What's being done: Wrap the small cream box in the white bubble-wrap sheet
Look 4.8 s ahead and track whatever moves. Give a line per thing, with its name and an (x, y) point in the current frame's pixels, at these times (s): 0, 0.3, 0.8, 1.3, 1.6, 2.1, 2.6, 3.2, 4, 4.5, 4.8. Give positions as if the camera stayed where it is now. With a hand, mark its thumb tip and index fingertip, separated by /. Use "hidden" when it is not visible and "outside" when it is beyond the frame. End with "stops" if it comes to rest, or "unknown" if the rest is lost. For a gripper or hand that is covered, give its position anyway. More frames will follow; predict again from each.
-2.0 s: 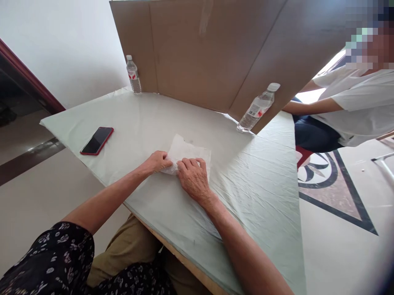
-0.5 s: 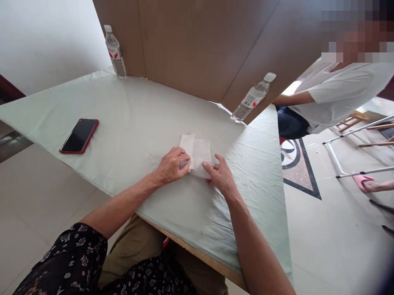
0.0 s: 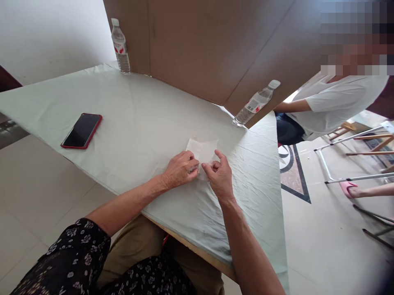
white bubble-wrap sheet: (201, 157) (196, 155) (198, 157) (197, 158) (198, 158) (198, 156) (197, 163) (197, 171) stops
left hand: (194, 167)/(195, 167) (194, 168)/(197, 164) (193, 167)/(196, 161) (192, 168)/(201, 156) (191, 168)/(199, 165) (192, 168)/(199, 165) (193, 167)/(192, 150) (193, 169)/(196, 164) (199, 173)/(201, 165) (199, 174)/(196, 163) (199, 177)/(198, 167)
right hand: (204, 163)/(213, 150) (197, 161)/(203, 150) (205, 163)/(203, 151) (198, 155)/(198, 156) (203, 151)/(205, 148) (197, 147)/(200, 150) (198, 162)/(194, 162) (198, 173)/(195, 164) (197, 175)/(201, 158) (213, 166)/(206, 167) (209, 166)/(202, 169)

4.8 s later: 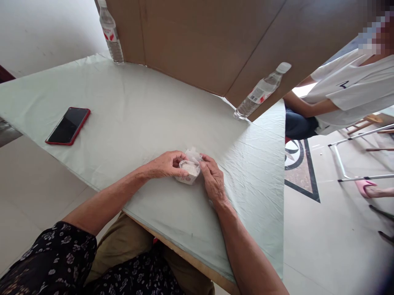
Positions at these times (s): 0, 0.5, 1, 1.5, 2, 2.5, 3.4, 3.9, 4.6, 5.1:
white bubble-wrap sheet: (190, 167) (190, 170) (190, 170) (190, 166) (188, 167) (183, 161) (184, 163) (187, 163) stops
small cream box: (188, 173) (188, 175) (189, 174) (188, 172) (188, 172) (183, 163) (183, 165) (187, 164) stops
left hand: (189, 175)/(190, 164) (189, 178)/(195, 163) (190, 178)/(191, 169) (191, 171)/(191, 147) (190, 170)/(196, 152) (184, 153)/(184, 153) (183, 159)/(187, 156) (182, 161)/(186, 151) (179, 171)/(185, 146) (176, 172)/(182, 145)
right hand: (202, 163)/(195, 166) (198, 166)/(188, 166) (203, 161)/(202, 151) (197, 166)/(201, 152) (196, 153)/(198, 144) (190, 153)/(189, 149) (191, 164)/(185, 161) (189, 173)/(202, 146) (186, 171)/(194, 151) (187, 172)/(196, 150)

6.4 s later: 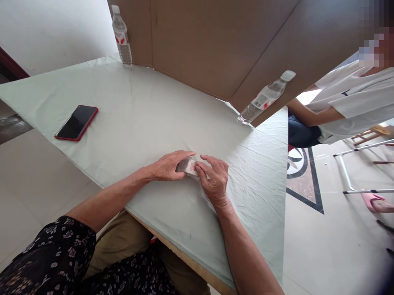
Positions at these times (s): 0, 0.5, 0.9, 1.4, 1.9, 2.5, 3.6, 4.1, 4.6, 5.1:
white bubble-wrap sheet: (191, 166) (196, 171) (196, 173) (199, 173) (199, 172) (200, 173) (194, 169) (200, 162) (200, 161) (200, 157)
small cream box: (191, 167) (197, 171) (195, 177) (196, 179) (198, 177) hidden hidden (193, 170) stops
left hand: (182, 172)/(197, 155) (188, 180)/(200, 157) (193, 181)/(201, 157) (195, 185)/(200, 163) (191, 182)/(200, 161) (191, 177)/(198, 165) (189, 171)/(197, 160) (187, 157)/(185, 152) (189, 165)/(184, 164) (172, 155)/(170, 156)
right hand: (198, 166)/(196, 164) (210, 161)/(206, 162) (211, 160)/(207, 161) (212, 159)/(209, 153) (210, 159)/(209, 162) (213, 158)/(213, 156) (196, 166)/(198, 165) (212, 160)/(211, 163) (209, 161)/(208, 162) (216, 160)/(220, 156)

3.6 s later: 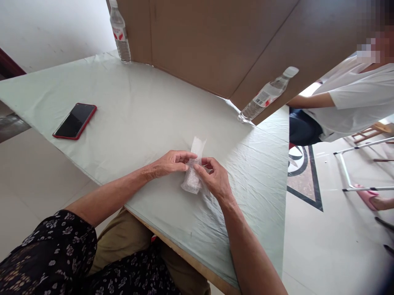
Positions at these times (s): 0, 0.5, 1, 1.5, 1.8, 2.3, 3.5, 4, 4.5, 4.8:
white bubble-wrap sheet: (195, 167) (200, 160) (200, 159) (201, 155) (201, 155) (199, 155) (190, 166) stops
small cream box: hidden (194, 168) (194, 168) (194, 168) (194, 168) (194, 168) (198, 165) (234, 162) stops
left hand: (189, 170)/(198, 158) (187, 155)/(186, 150) (189, 163)/(185, 162) (172, 153)/(170, 155) (177, 152)/(180, 145) (184, 152)/(183, 145) (183, 182)/(193, 156) (182, 179)/(192, 154) (185, 176)/(189, 152) (179, 175)/(187, 152)
right hand: (197, 164)/(199, 163) (212, 158)/(212, 162) (210, 159)/(209, 160) (217, 158)/(221, 154) (216, 159)/(219, 154) (217, 159)/(220, 153) (198, 169)/(200, 155) (232, 158)/(236, 149) (201, 186)/(201, 162) (202, 187)/(200, 163)

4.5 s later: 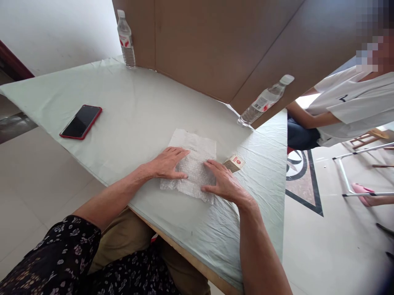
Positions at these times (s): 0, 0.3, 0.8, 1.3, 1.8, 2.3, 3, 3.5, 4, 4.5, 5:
white bubble-wrap sheet: (191, 165) (191, 165) (191, 165) (191, 165) (191, 165) (191, 165) (191, 165) (191, 165) (191, 165) (194, 156) (193, 154)
small cream box: (233, 165) (233, 165) (233, 165) (232, 162) (232, 160) (193, 165) (193, 164) (192, 164) (192, 165) (194, 164) (195, 165)
left hand: (186, 176)/(190, 153) (180, 176)/(188, 154) (180, 178)/(188, 155) (181, 179)/(190, 155) (181, 179)/(189, 154) (181, 179)/(190, 155) (180, 178)/(190, 155) (180, 178)/(189, 155) (173, 195)/(182, 184) (181, 170)/(183, 172) (190, 166)/(187, 165)
right hand: (201, 187)/(202, 163) (202, 188)/(201, 165) (203, 188)/(201, 166) (215, 168)/(215, 156) (224, 162)/(228, 151) (194, 171)/(195, 155) (193, 171)/(195, 155) (193, 172)/(195, 155) (192, 172)/(194, 155) (212, 166)/(203, 154) (202, 165)/(204, 168)

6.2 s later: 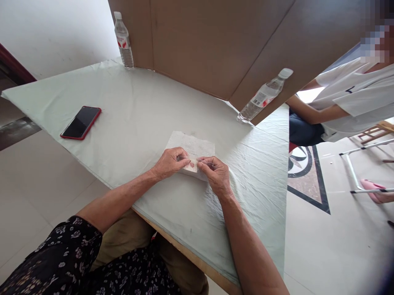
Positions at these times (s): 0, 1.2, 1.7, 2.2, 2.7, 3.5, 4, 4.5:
left hand: (189, 161)/(186, 163) (189, 161)/(187, 158) (176, 160)/(181, 153) (170, 159)/(171, 153) (172, 162)/(164, 154) (175, 161)/(169, 161) (181, 159)/(176, 157) (183, 165)/(189, 162)
right hand: (198, 163)/(201, 165) (194, 166)/(191, 165) (185, 171)/(184, 166) (185, 170)/(181, 164) (185, 169)/(182, 164) (185, 169)/(182, 165) (185, 171)/(182, 161) (192, 171)/(185, 171)

